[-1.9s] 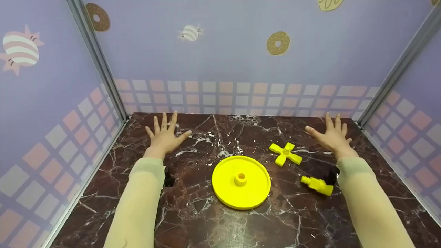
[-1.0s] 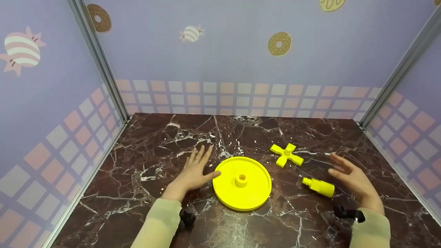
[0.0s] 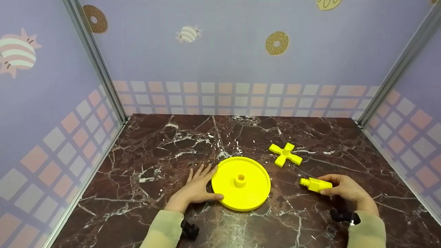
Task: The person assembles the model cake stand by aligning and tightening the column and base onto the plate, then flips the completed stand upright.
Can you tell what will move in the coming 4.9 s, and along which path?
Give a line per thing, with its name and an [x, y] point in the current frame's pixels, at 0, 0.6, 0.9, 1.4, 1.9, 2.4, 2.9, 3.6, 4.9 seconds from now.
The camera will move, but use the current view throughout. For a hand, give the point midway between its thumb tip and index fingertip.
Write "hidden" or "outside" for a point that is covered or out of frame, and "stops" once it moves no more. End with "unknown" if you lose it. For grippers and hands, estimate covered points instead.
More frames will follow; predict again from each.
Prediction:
yellow threaded column: [316, 185] [304, 169] [294, 163] [276, 160] [260, 157] [251, 162] [244, 168] [242, 171] [242, 172]
right hand: [315, 181] [304, 167] [294, 160] [278, 155] [261, 150] [251, 154] [242, 159] [240, 164] [240, 163]

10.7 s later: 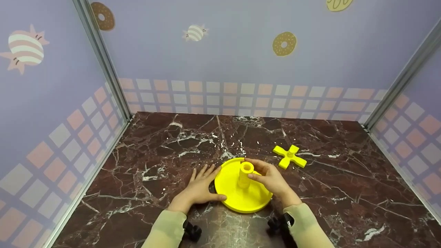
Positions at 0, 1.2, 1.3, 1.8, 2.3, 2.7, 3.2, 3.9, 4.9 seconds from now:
right hand: [243, 164] [243, 165] [243, 165] [243, 165] [257, 159] [289, 151] [298, 153] [296, 158] [296, 153]

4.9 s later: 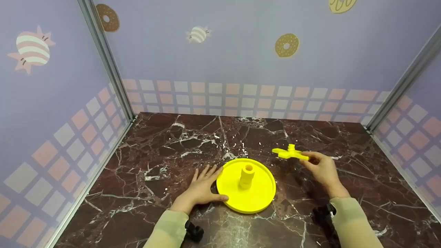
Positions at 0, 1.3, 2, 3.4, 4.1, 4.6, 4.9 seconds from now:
yellow cross-shaped base: [290, 153] [258, 155] [252, 161] [250, 164] stops
right hand: [298, 154] [269, 145] [261, 154] [261, 163] [259, 170] [262, 153] [260, 154]

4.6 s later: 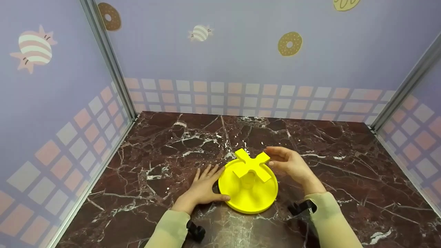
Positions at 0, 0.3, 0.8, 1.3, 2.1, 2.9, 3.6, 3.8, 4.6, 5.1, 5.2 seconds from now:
right hand: [265, 153] [262, 154] [266, 162] [266, 170] [268, 153] [261, 153] [265, 161] [266, 166] [264, 175] [269, 154] [266, 151]

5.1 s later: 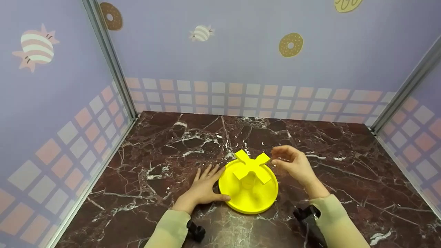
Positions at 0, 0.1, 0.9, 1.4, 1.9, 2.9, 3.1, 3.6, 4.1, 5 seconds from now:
right hand: [269, 154] [266, 152] [264, 160] [265, 167] [264, 174] [266, 154] [262, 156] [263, 159] [266, 165] [264, 175]

